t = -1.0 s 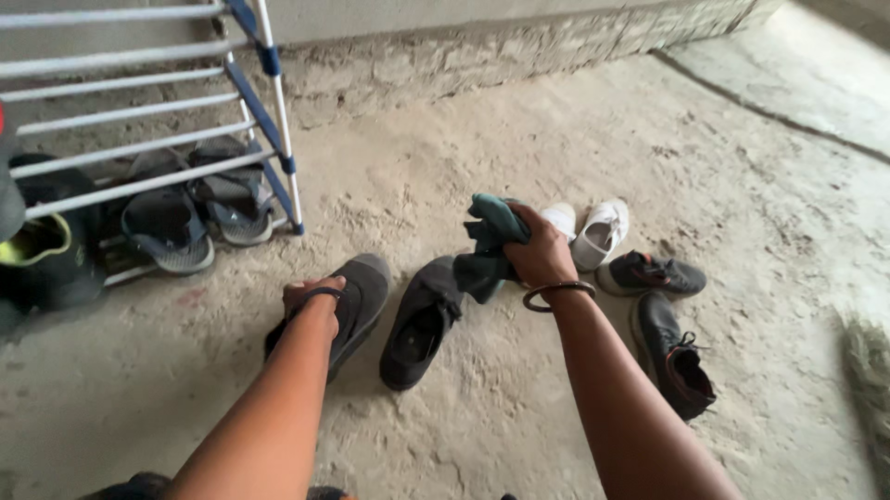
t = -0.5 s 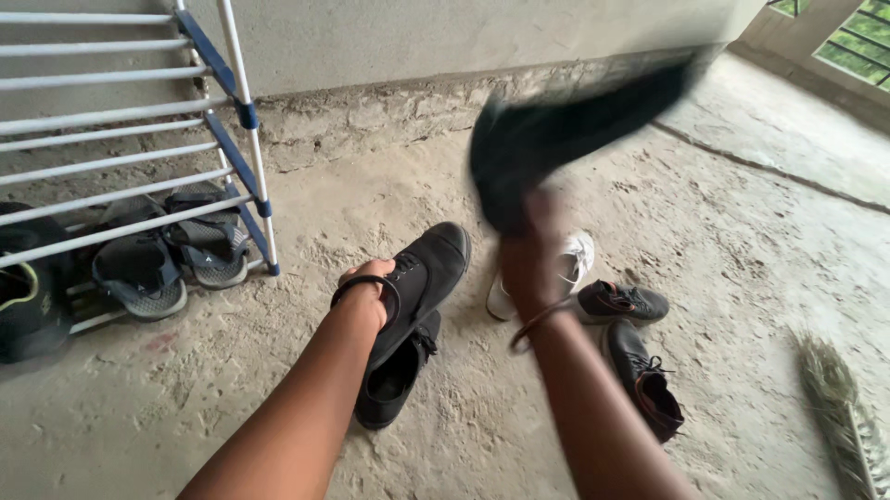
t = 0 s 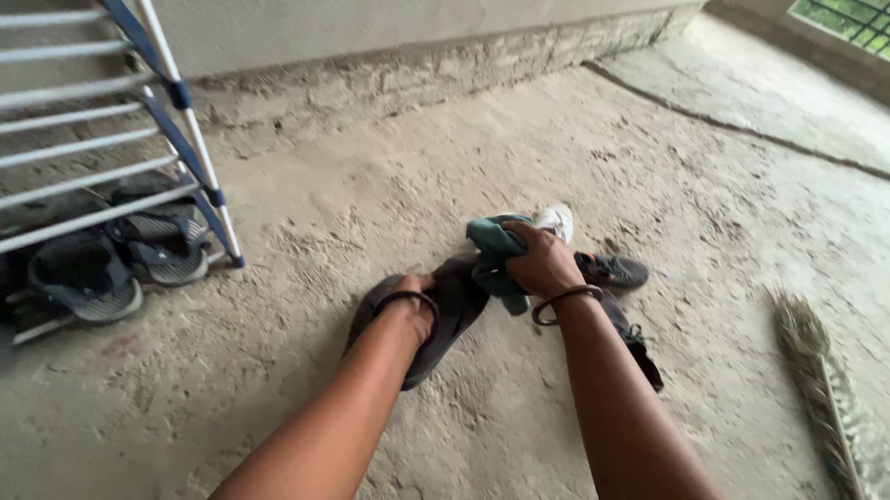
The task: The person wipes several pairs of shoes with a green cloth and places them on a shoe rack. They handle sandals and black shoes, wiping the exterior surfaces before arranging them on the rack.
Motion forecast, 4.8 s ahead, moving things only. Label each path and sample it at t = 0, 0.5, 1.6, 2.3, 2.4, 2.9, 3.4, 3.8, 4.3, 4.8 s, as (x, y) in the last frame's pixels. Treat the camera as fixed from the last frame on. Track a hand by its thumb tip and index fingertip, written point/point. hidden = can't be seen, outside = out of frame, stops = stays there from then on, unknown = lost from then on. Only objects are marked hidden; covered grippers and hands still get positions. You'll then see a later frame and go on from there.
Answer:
green cloth: (496, 257) (507, 288) (502, 341) (502, 341) (502, 341) (502, 341) (502, 341) (497, 335) (421, 274) (413, 259)
black canvas shoe: (431, 312) (398, 327) (353, 305) (324, 302) (328, 303) (339, 176) (317, 312) (332, 329) stops
black canvas shoe: (366, 355) (366, 355) (412, 320) (385, 307) (388, 308) (388, 192) (361, 311) (376, 331) stops
left hand: (433, 279)/(435, 280) (402, 318)/(398, 312) (350, 362)/(345, 323) (309, 352)/(315, 347) (293, 349)/(300, 344) (284, 328)/(292, 315) (308, 318)/(316, 309) (335, 304)/(344, 295) (409, 300)/(368, 224) (409, 262)/(403, 247)
right hand: (514, 264)/(506, 225) (524, 281)/(515, 247) (452, 339)/(450, 309) (368, 339)/(393, 340) (380, 338)/(395, 336) (417, 234)/(425, 237) (389, 334)/(403, 330) (483, 351)/(495, 329) (440, 232)/(445, 235) (428, 218)/(433, 204)

